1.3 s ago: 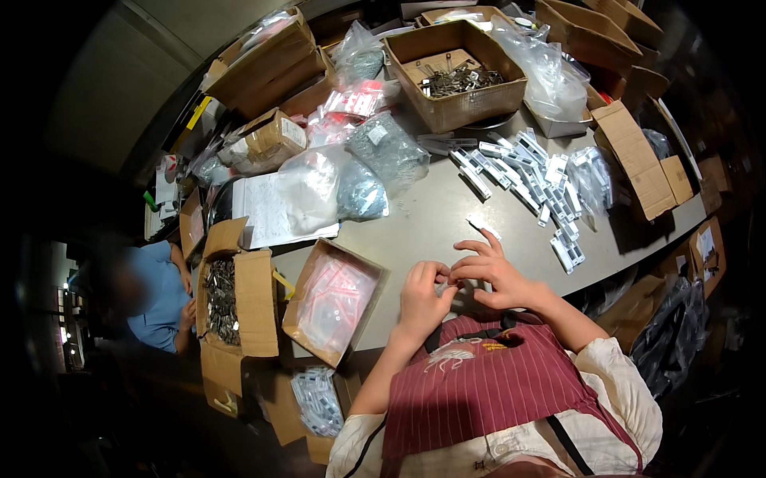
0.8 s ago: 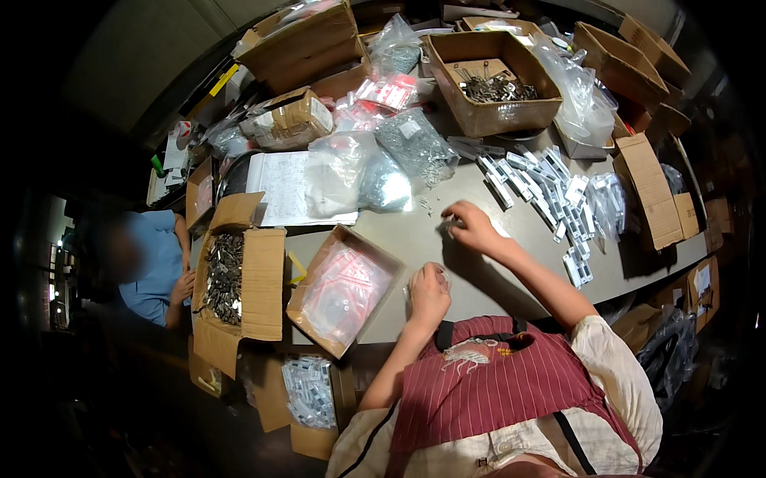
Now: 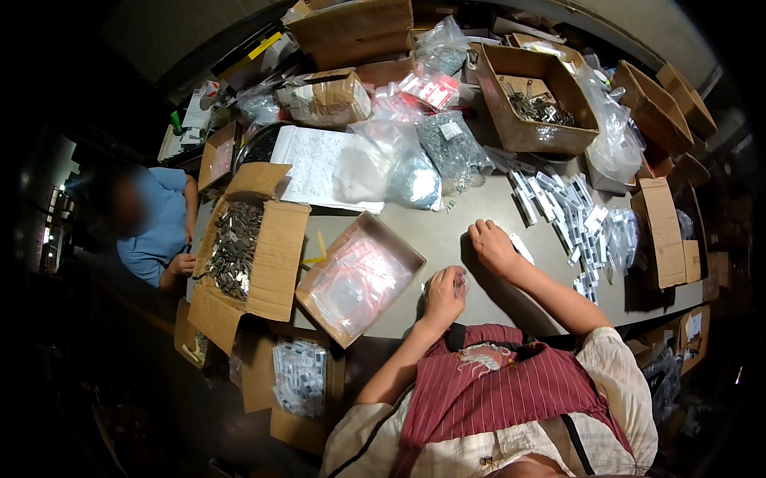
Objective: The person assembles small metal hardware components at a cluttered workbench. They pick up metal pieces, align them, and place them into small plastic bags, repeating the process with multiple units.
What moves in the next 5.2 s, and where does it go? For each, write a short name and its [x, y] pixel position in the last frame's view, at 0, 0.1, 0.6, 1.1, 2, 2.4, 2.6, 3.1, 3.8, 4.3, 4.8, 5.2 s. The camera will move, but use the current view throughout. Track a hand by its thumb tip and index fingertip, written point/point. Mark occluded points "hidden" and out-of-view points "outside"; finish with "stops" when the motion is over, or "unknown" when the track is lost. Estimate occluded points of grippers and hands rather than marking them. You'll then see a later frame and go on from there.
small clear plastic bag: [458, 283] [460, 282] [476, 272] [487, 266] [468, 276] [476, 280] [469, 282] [475, 283] [485, 290] [485, 286] [499, 282] [495, 295]
white metal latch piece: [580, 288] [580, 288] [580, 288] [580, 288] [580, 288] [580, 288] [580, 288] [577, 291] [514, 299] [512, 313] [524, 309] [521, 306]
white metal latch piece: [589, 284] [589, 284] [589, 284] [589, 284] [589, 284] [589, 284] [589, 284] [585, 289] [518, 291] [518, 296] [534, 297] [537, 306]
left hand: [464, 285]/[462, 272] [467, 283]/[465, 270] [484, 278]/[481, 264] [496, 272]/[493, 257] [478, 278]/[476, 259] [481, 282]/[482, 268] [479, 283]/[478, 270] [483, 286]/[483, 274] [490, 293]/[489, 284] [499, 293]/[494, 283] [517, 291]/[510, 279] [516, 301]/[506, 294]
right hand: [479, 243]/[477, 236] [488, 242]/[484, 234] [504, 243]/[504, 235] [501, 241]/[503, 240] [499, 274]/[502, 270] [499, 269]/[502, 260] [537, 257]/[543, 250] [566, 309]/[580, 296] [511, 313]/[522, 293] [507, 302]/[507, 304] [525, 300]/[522, 304] [526, 310]/[520, 302]

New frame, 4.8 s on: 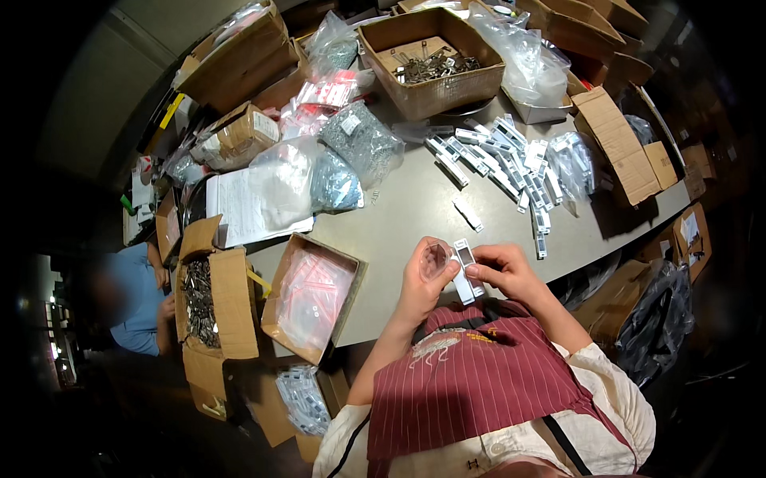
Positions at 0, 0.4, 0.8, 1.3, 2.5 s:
small clear plastic bag: [436, 259] [437, 274] [438, 292] [342, 302] [406, 288]
white metal latch piece: [461, 282] [457, 280] [464, 304] [379, 308] [440, 289]
white metal latch piece: [468, 266] [472, 275] [480, 298] [586, 231] [451, 273]
left hand: [457, 262]/[447, 252] [459, 273]/[449, 269] [462, 290]/[453, 292] [363, 291]/[361, 278] [431, 282]/[427, 275]
right hand: [470, 269]/[471, 274] [472, 280]/[465, 273] [479, 298]/[469, 287] [583, 238]/[576, 220] [467, 291]/[462, 289]

